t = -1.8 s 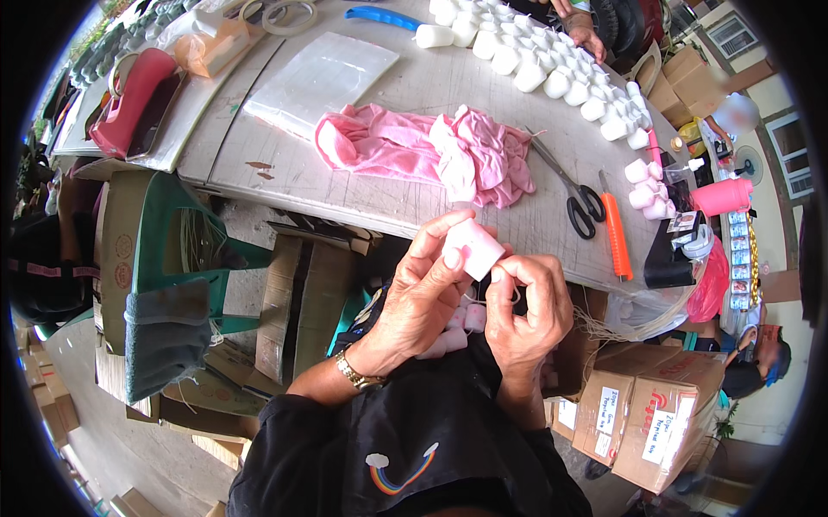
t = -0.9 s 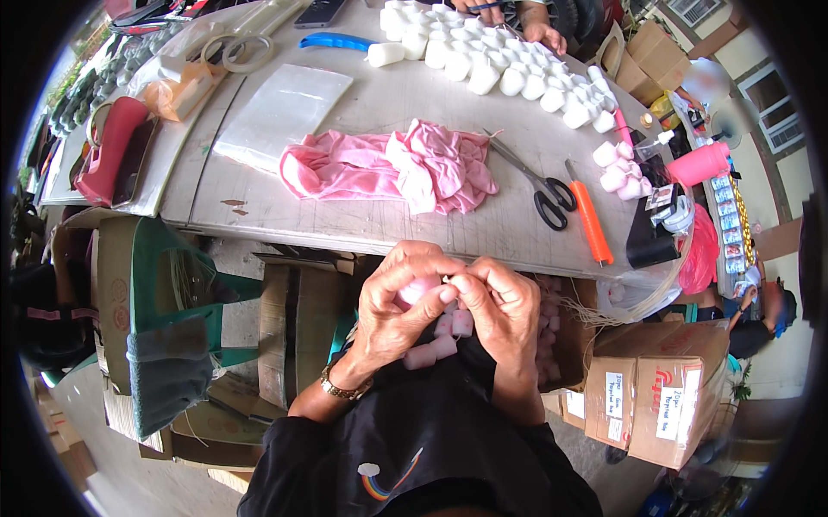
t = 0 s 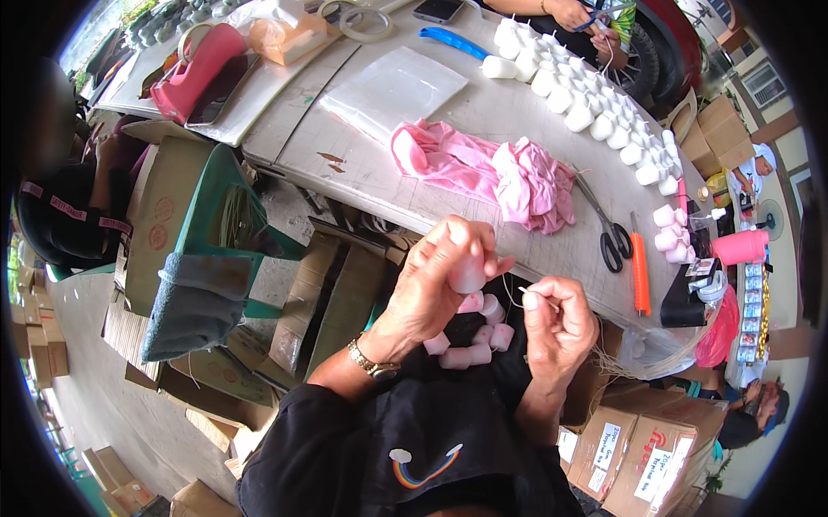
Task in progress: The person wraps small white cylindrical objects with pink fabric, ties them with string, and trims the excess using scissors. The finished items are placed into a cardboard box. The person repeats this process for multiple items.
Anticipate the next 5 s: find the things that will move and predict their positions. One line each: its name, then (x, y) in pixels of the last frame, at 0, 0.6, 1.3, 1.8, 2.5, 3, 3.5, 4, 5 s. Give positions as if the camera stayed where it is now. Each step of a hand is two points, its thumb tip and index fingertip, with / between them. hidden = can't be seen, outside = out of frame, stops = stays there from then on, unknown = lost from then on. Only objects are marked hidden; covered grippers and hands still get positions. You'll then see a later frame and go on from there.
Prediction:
small pink cylindrical candle: (467, 273) (493, 263) (495, 264) (475, 258) hidden hidden (299, 276) (318, 257) (367, 210)
thin white wick string: (515, 292) (506, 287) (504, 283) (494, 280) (495, 314) hidden hidden hidden (490, 305)
long thin metal rod: (308, 112) (308, 112) (308, 112) (308, 112) (318, 99) (314, 115) (300, 160) (400, 176) (407, 273)
left hand: (455, 229)/(477, 253) (464, 227)/(500, 230) (463, 238)/(503, 221) (463, 243)/(486, 223) (301, 177)/(296, 147) (278, 179)/(276, 179) (290, 241)/(297, 241) (436, 300)/(443, 298) (331, 184)/(365, 185)
right hand: (527, 289)/(532, 286) (503, 284)/(515, 281) (506, 281)/(512, 278) (498, 279)/(503, 281) (518, 276)/(511, 268) (485, 277)/(467, 273) (436, 263)/(421, 261) (416, 254)/(409, 246) (482, 338)/(461, 309)

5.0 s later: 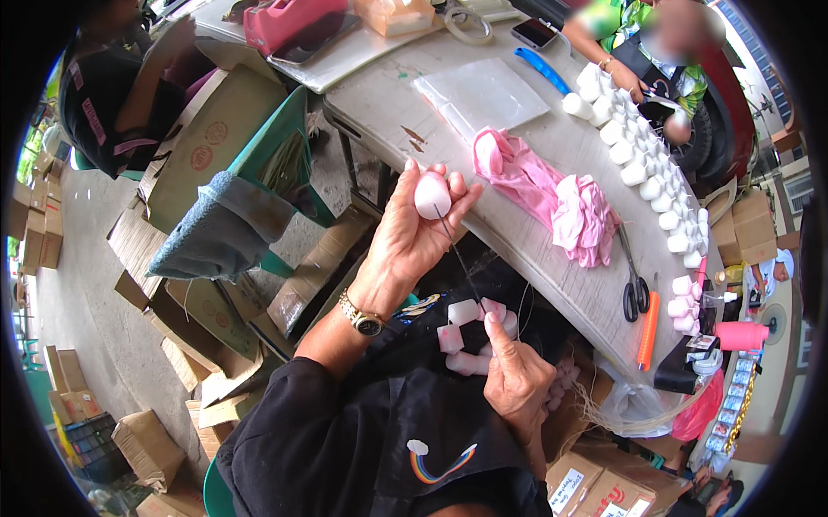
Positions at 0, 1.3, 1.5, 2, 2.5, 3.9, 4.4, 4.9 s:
small pink cylindrical candle: (432, 195) (372, 179) (443, 288) hidden hidden (492, 284) (509, 257) (521, 272)
thin white wick string: (519, 317) hidden hidden hidden hidden (532, 293) (529, 291) (541, 318)
long thin metal rod: (462, 262) (476, 252) (480, 250) (438, 154) (402, 83) stops
left hand: (406, 159)/(437, 171) (365, 139)/(384, 145) (473, 282)/(469, 285) (374, 153)/(360, 168) (399, 129)/(381, 105) (528, 293)/(522, 295) (494, 226)/(518, 223) (498, 235)/(534, 233)
right hand: (500, 347)/(494, 312) (505, 303)/(495, 279) (525, 217)/(508, 225) (491, 215)/(489, 199) (521, 246)/(520, 214) (530, 299)/(539, 290) stops

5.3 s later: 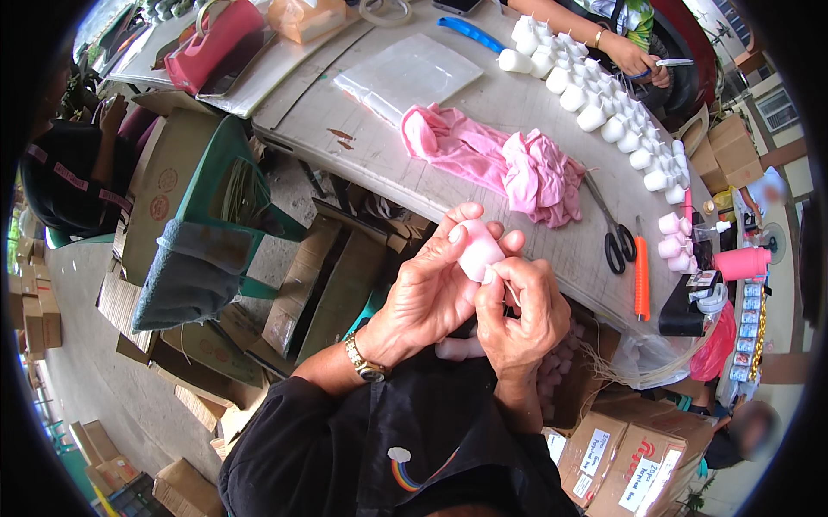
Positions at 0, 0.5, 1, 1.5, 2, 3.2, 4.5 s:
small pink cylindrical candle: (479, 252) (475, 246) (463, 237) (462, 239) (465, 242) (437, 246) hidden
thin white wick string: (510, 291) (508, 289) (483, 264) (487, 260) (487, 262) (496, 308) (515, 282)
left hand: (452, 228)/(480, 208) (459, 234)/(477, 209) (451, 232)/(463, 202) (451, 236)/(461, 203) (456, 241)/(467, 207) (470, 240)/(460, 237) (274, 160)/(272, 169)
right hand: (491, 268)/(498, 266) (494, 263)/(499, 262) (483, 262)/(494, 251) (489, 262)/(498, 257) (488, 264)/(494, 259) (532, 253)/(511, 278) (459, 246)/(457, 235)

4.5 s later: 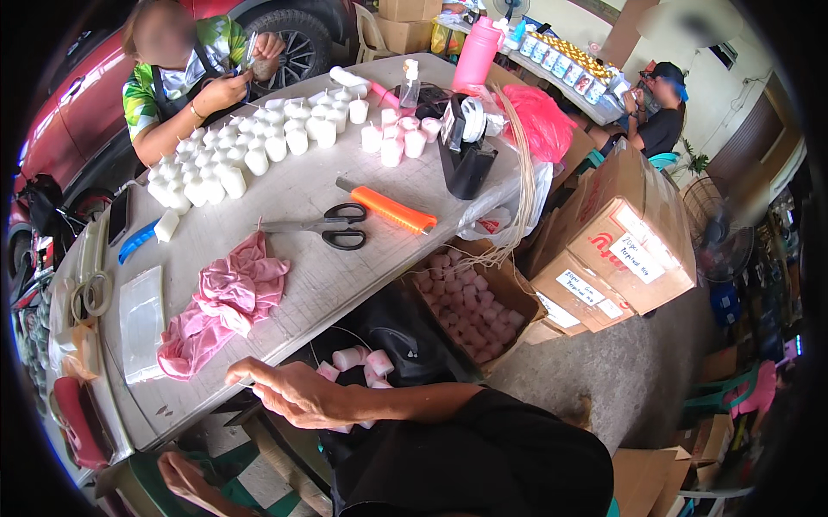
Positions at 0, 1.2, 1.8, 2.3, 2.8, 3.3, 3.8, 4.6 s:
small pink cylindrical candle: hidden (221, 435) (228, 438) (229, 437) (241, 423) (201, 463) (171, 484) hidden
thin white wick string: (314, 355) (291, 373) (303, 383) (316, 384) (298, 378) (293, 393) (286, 420) (270, 377)
long thin metal rod: (128, 392) (259, 393) (264, 425) (268, 432) (265, 425) hidden hidden hidden
left hand: (172, 451)/(178, 454) (201, 440)/(208, 420) (189, 428)/(214, 425) (208, 419)/(219, 416) (215, 408)/(204, 404) (172, 470)/(171, 455) (156, 478)/(158, 470) (116, 366)/(117, 374)
right hand: (259, 391)/(249, 389) (322, 372)/(294, 373) (342, 393)/(299, 404) (347, 396)/(306, 405) (336, 397)/(292, 405) (302, 421)/(275, 424) (291, 413)/(268, 413) (275, 375)/(259, 367)

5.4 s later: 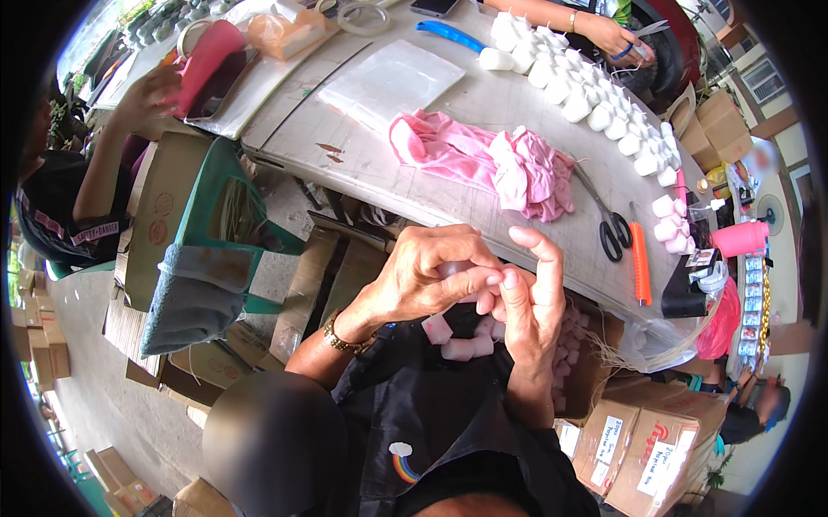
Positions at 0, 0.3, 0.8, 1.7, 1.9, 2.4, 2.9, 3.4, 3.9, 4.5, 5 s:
small pink cylindrical candle: (454, 270) (456, 264) (452, 277) (482, 235) (482, 236) (480, 232) (477, 248) (483, 259) (482, 257) (472, 254) (459, 269)
thin white wick string: (501, 278) (497, 265) (489, 295) (512, 294) (512, 294) (512, 286) (501, 262) (495, 267) (494, 289) (488, 309) (490, 304)
left hand: (494, 284)/(492, 271) (496, 264)/(478, 273) (390, 213)/(483, 209) (446, 211)/(479, 189) (447, 212)/(479, 190) (455, 218)/(473, 184) (491, 272)/(488, 214) (484, 277)/(494, 236) (476, 277)/(503, 240) (464, 277)/(494, 233) (481, 301)/(488, 250)
right hand: (506, 271)/(512, 233) (492, 275)/(500, 259) (494, 295)/(502, 287) (497, 262)/(506, 256) (499, 260)/(506, 255) (501, 256)/(509, 251) (506, 267)/(510, 257) stops

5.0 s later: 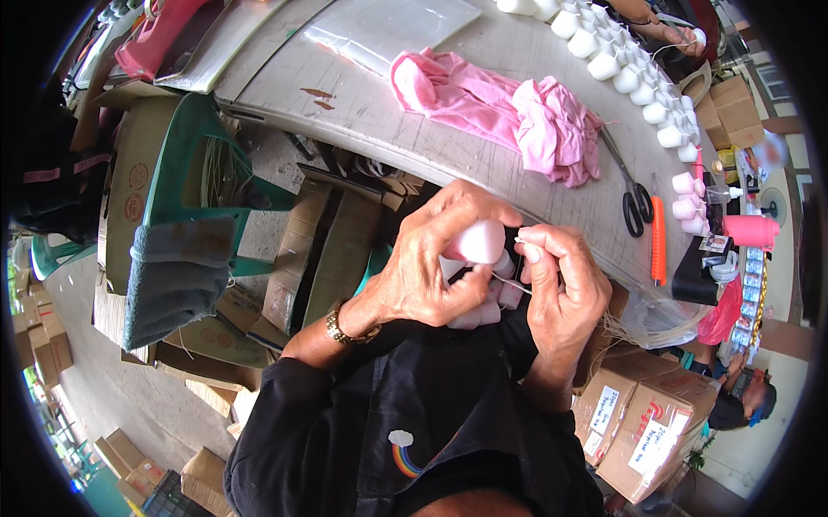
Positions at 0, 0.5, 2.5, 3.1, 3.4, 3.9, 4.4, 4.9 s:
small pink cylindrical candle: (475, 240) (471, 266) (478, 254) (470, 253) (472, 243) (472, 235) (460, 235) (455, 237)
thin white wick string: (510, 282) (512, 269) (494, 268) (499, 255) (492, 262) (489, 285) (493, 278) (517, 253)
left hand: (500, 278)/(511, 220) (499, 248)/(496, 239) (463, 236)/(503, 203) (467, 266)/(490, 226) (467, 232)/(487, 223) (457, 212)/(483, 208) (481, 240)/(491, 229) (484, 233)/(485, 240)
right hand: (529, 242)/(535, 236) (535, 250)/(559, 248) (501, 260)/(505, 255) (505, 251)/(506, 247) (499, 253)/(506, 248) (503, 253)/(504, 237) (503, 252)/(520, 243) (501, 254)/(516, 235)

